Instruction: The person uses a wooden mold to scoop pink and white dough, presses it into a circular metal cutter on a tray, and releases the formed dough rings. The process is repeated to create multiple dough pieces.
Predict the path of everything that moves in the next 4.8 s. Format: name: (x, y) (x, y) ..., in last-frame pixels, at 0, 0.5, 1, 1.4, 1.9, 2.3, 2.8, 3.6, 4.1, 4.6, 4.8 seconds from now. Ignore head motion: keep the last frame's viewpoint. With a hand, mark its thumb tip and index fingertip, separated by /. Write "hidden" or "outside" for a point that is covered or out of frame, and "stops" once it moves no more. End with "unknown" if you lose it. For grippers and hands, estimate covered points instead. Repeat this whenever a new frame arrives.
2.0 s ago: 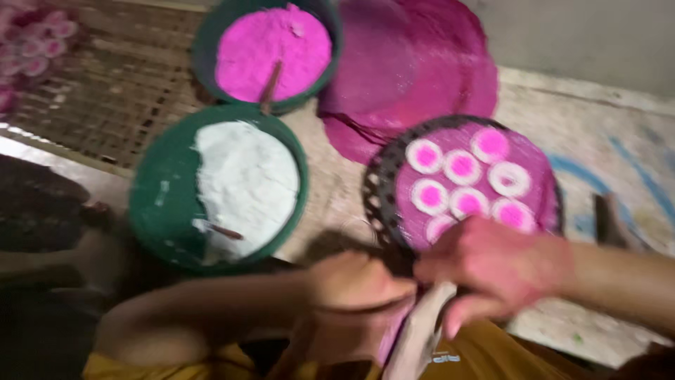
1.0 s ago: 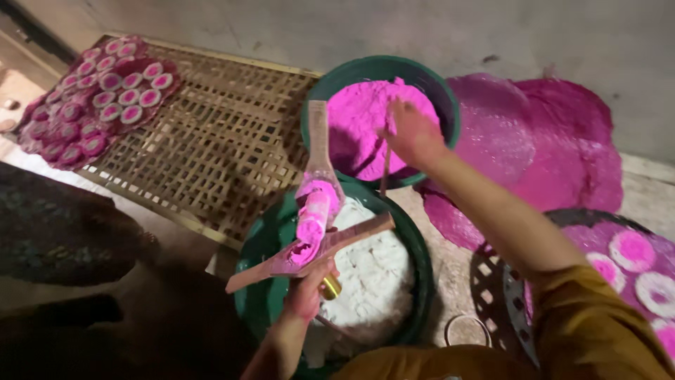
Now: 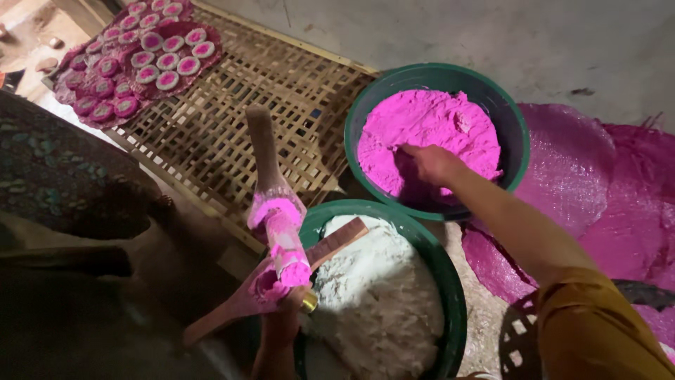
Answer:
wooden press half with brass barrel: (272, 283) (277, 267) (418, 323) (381, 311) (373, 300) (364, 294) (351, 249) outside outside outside outside
wooden press half with white plunger: (274, 209) (272, 202) (462, 260) (422, 251) (412, 233) (374, 216) (356, 182) outside outside outside outside
long wooden spatula with pink dough: (406, 151) (455, 193) (529, 281) (574, 343) (553, 337) (431, 326) (429, 284) (456, 176) stops
left hand: (301, 281)/(295, 271) (303, 257)/(294, 249) (421, 314)/(415, 277) (398, 314)/(392, 287) (380, 295)/(366, 263) (369, 272)/(353, 244) (362, 236)/(320, 204) outside outside outside outside
right hand: (418, 164)/(398, 142) (456, 206)/(437, 196) (519, 331)/(490, 297) outside/(524, 371) outside/(510, 361) outside/(429, 351) (449, 331)/(431, 296) outside outside outside outside

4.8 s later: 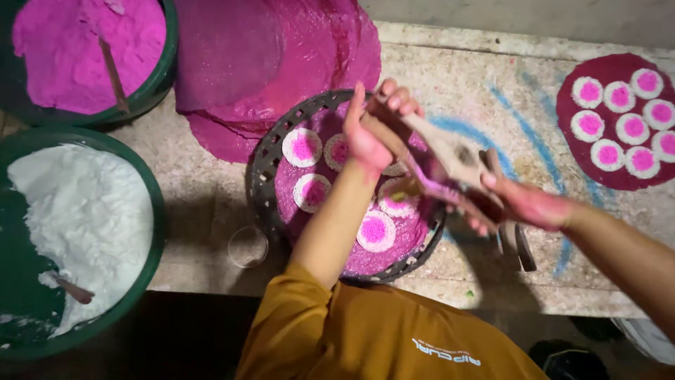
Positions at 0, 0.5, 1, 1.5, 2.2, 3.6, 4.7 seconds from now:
wooden press half with brass barrel: (424, 179) (394, 151) (400, 142) (441, 103) (442, 92) stops
wooden press half with white plunger: (460, 160) (414, 142) (430, 136) (457, 98) (430, 105) stops
pink mesh mat with nine dough rounds: (353, 190) (353, 190) (353, 190) (353, 190) (353, 190) (552, 195) (611, 202)
left hand: (352, 88)/(383, 98) (338, 71)/(355, 83) (364, 76)/(389, 85) (372, 159)/(376, 125) (274, 208)/(265, 193) (553, 145)/(542, 140) (496, 189)/(489, 172)
right hand: (481, 178)/(457, 213) (435, 149)/(438, 178) (450, 151)/(442, 175) (466, 133)/(472, 138) (443, 131)/(465, 114) outside (657, 176)/(666, 165)

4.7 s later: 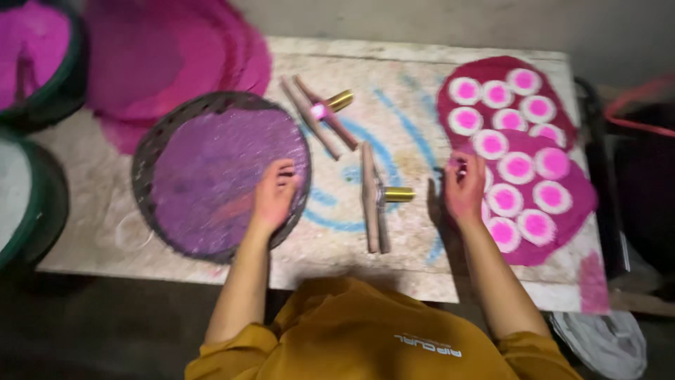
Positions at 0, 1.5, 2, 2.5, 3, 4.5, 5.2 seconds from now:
wooden press half with brass barrel: (327, 109) (371, 147) (361, 165) (368, 143) (340, 149) (191, 205) (196, 212)
wooden press half with white plunger: (312, 118) (357, 183) (351, 202) (356, 183) (333, 180) (180, 187) (186, 193)
thin circular cutter ring: (134, 230) (134, 230) (134, 230) (134, 230) (205, 204) (115, 217) (115, 217)
left hand: (296, 178)/(292, 163) (141, 169)/(119, 147) (141, 156)/(138, 160) (145, 157)/(143, 155) (161, 197)/(148, 187) (24, 168)/(46, 176) (34, 173)/(49, 181)
right hand: (447, 167)/(453, 157) (296, 223)/(312, 204) (302, 228)/(319, 208) (300, 219)/(312, 204) (250, 219)/(264, 193) (123, 189)/(171, 198) (151, 192)/(186, 206)

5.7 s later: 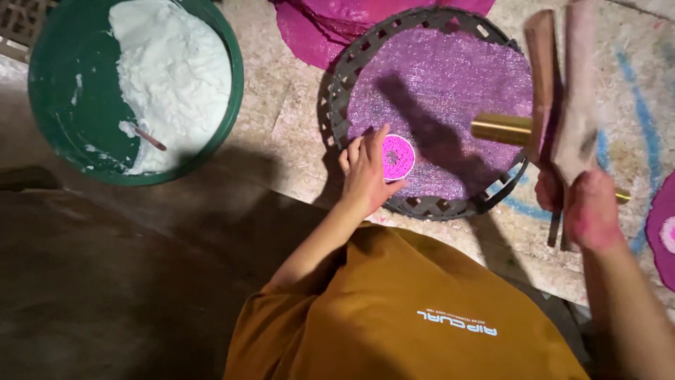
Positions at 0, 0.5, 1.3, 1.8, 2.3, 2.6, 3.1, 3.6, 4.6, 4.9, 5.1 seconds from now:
wooden press half with brass barrel: (541, 121) (570, 151) (367, 335) (138, 135) outside outside outside outside (146, 52) (142, 116) (112, 99)
wooden press half with white plunger: (577, 127) (611, 165) (452, 330) (156, 56) outside outside outside outside outside (171, 43) (115, 14)
long wooden spatula with pink dough: outside outside outside outside outside outside outside outside outside (201, 79) (224, 50)
thin circular cutter ring: (393, 157) (410, 104) stops
left hand: (406, 185)/(382, 125) (485, 170)/(487, 80) (378, 318)/(388, 288) (138, 152)/(172, 138) outside outside outside outside (136, 36)/outside (161, 120)/(147, 93) (146, 116)/(141, 92)
right hand: (596, 173)/(551, 173) (584, 229)/(574, 212) (494, 342)/(480, 315) outside outside outside outside outside outside (183, 114)/(136, 96) (230, 68)/(185, 53)

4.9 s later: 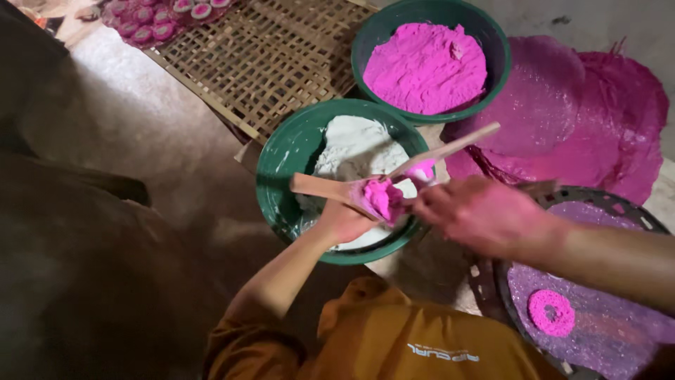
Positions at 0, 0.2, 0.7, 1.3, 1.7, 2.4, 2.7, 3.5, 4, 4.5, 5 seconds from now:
wooden press half with brass barrel: (374, 198) (354, 178) (382, 197) (363, 172) (385, 164) (393, 200) (357, 190) (371, 177) (376, 164) (352, 175) (355, 181)
wooden press half with white plunger: (427, 161) (393, 132) (438, 145) (378, 107) (380, 85) (453, 159) (402, 142) (390, 106) (378, 90) (410, 130) (398, 126)
long wooden spatula with pink dough: (464, 198) (498, 188) (512, 191) (441, 221) (457, 194) (471, 213) (524, 198) (440, 211) (436, 211) (493, 192) (493, 176)
left hand: (389, 206)/(385, 184) (372, 198)/(373, 180) (403, 204)/(401, 174) (382, 176)/(370, 147) (393, 162)/(381, 139) (412, 201)/(416, 170) (387, 200)/(385, 189) (381, 177)/(362, 138) (379, 151)/(341, 118) (368, 196)/(370, 180) (370, 206)/(376, 189)
right hand: (445, 218)/(418, 195) (513, 205)/(472, 181) (501, 214)/(458, 186) (446, 227)/(424, 190) (460, 206)/(449, 178) (452, 220)/(434, 203) (518, 214)/(489, 193) (432, 229)/(421, 184) (431, 211)/(422, 185) (495, 198)/(477, 179) (488, 184)/(481, 161)

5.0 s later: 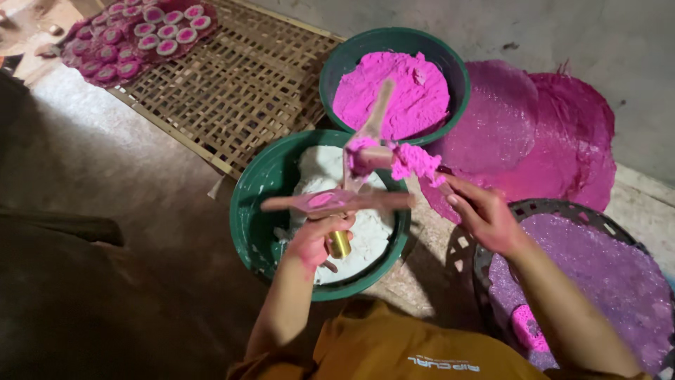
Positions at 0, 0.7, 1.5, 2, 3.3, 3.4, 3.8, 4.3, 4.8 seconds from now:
wooden press half with brass barrel: (327, 202) (359, 226) (522, 333) outside (595, 357) (601, 347) (564, 306) (571, 286) (570, 303)
wooden press half with white plunger: (364, 148) (422, 166) (609, 374) outside (650, 360) (654, 341) (596, 308) (606, 301) (604, 308)
long wooden spatula with pink dough: (456, 190) (441, 163) (425, 134) stops
round black woven tray: (578, 293) (578, 293) (578, 293) (575, 311) (632, 294) stops
left hand: (342, 225)/(347, 208) (366, 255)/(394, 235) (557, 378)/(560, 363) (500, 250)/(497, 228) (564, 240)/(607, 251) (562, 233)/(585, 243) (525, 219)/(534, 225) (538, 218)/(545, 219) (535, 226)/(544, 226)
right hand: (449, 199)/(442, 178) (441, 146)/(443, 87) outside/(623, 336) outside outside (674, 378)/outside (625, 344)/(602, 374) (627, 329)/(618, 355) (627, 337)/(621, 372)

